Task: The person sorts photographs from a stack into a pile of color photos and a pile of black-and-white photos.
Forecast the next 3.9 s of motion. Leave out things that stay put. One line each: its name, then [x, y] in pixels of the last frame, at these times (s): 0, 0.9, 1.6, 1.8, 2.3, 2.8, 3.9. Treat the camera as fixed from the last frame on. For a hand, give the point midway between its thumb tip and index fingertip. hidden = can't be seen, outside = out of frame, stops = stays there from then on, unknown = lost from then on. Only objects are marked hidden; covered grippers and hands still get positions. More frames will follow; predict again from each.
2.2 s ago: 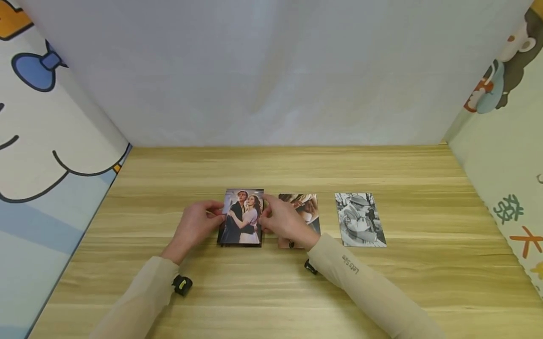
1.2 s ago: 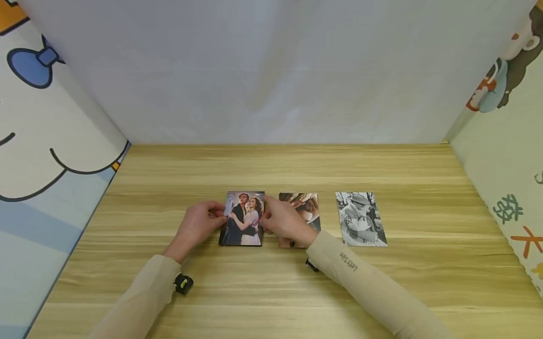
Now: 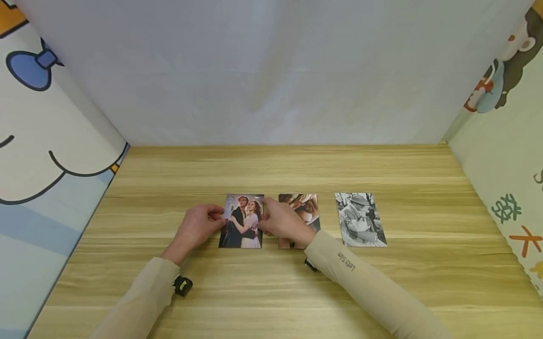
left hand: [223, 214] [230, 203] [248, 204] [255, 206] [270, 210] [276, 213] [276, 214]
right hand: [258, 208] [271, 196] [291, 199] [298, 201] [308, 202] [312, 203] [313, 209]

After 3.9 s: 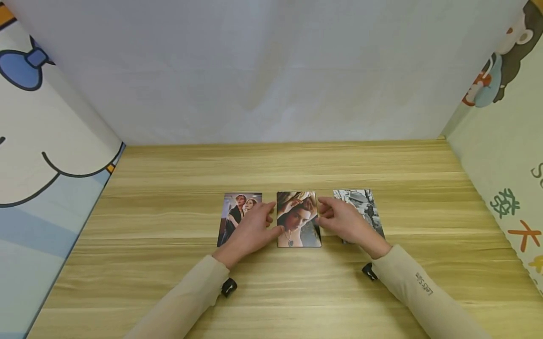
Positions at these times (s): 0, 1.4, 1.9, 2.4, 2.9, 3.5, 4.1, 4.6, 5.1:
color photo of a reclining woman with a necklace: [298, 218] [298, 217] [297, 214] [297, 212] [296, 209] [295, 207] [291, 206] [286, 206] [279, 206]
left hand: [275, 212] [276, 212] [275, 209] [273, 207] [272, 204] [270, 204] [266, 202] [261, 203] [254, 202]
right hand: [312, 207] [310, 205] [312, 203] [311, 203] [312, 202] [311, 200] [308, 199] [305, 199] [298, 200]

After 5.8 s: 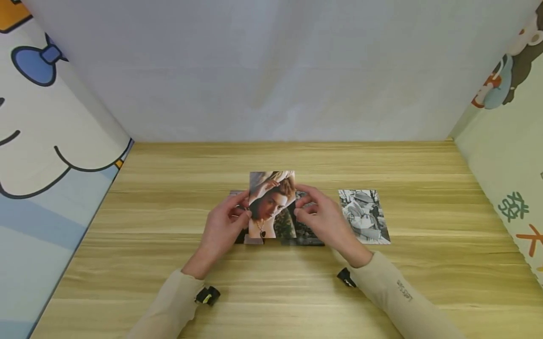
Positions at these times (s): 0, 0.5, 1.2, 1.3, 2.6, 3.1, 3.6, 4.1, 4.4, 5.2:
color photo of a reclining woman with a necklace: [272, 204] [265, 205] [256, 207] [254, 208] [244, 212] [243, 212] [243, 212] [244, 214] stops
left hand: [248, 201] [241, 202] [233, 203] [232, 204] [222, 205] [223, 205] [223, 205] [224, 206] stops
right hand: [291, 197] [285, 197] [274, 199] [273, 199] [263, 200] [263, 200] [263, 200] [263, 202] stops

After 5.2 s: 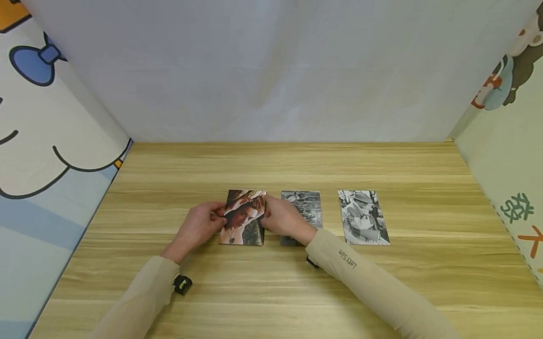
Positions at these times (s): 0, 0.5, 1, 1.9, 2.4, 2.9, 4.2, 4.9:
left hand: [224, 209] [224, 208] [229, 200] [261, 204] [273, 205] [276, 209] [279, 215] [277, 207]
right hand: [261, 205] [262, 205] [268, 194] [306, 195] [317, 199] [317, 213] [313, 210] [316, 203]

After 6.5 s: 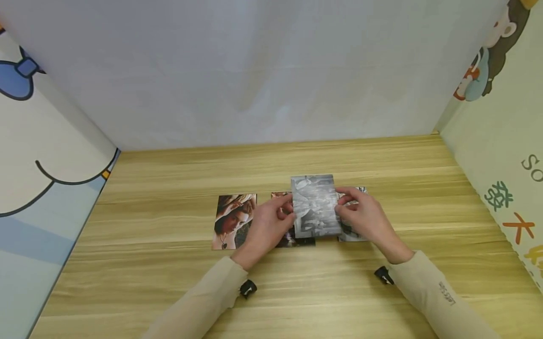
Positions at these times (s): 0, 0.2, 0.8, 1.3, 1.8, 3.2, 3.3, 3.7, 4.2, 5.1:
black-and-white photo of a group scene: [316, 206] [319, 205] [329, 204] [337, 204] [343, 203] [352, 211] stops
left hand: [290, 202] [293, 202] [302, 200] [309, 201] [315, 202] [326, 211] [327, 210] [328, 210] [324, 219] [327, 206]
right hand: [329, 197] [332, 196] [342, 194] [348, 194] [353, 193] [361, 200] [362, 200] [361, 201] [361, 202] [365, 193]

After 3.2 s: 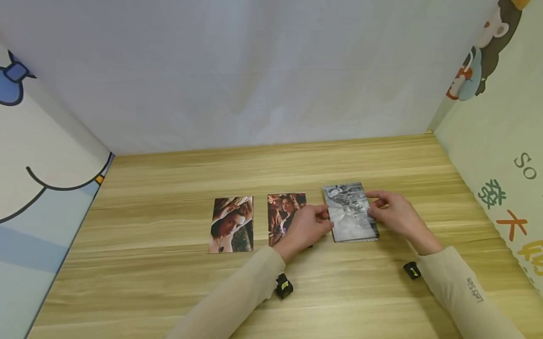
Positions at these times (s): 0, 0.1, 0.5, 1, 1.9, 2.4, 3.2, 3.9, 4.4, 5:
left hand: [323, 212] [324, 211] [325, 211] [321, 220] [324, 207] [306, 201] [276, 204] [267, 210] [266, 214] [267, 218]
right hand: [358, 200] [358, 201] [357, 201] [357, 202] [361, 193] [355, 191] [329, 199] [312, 206] [306, 210] [304, 211]

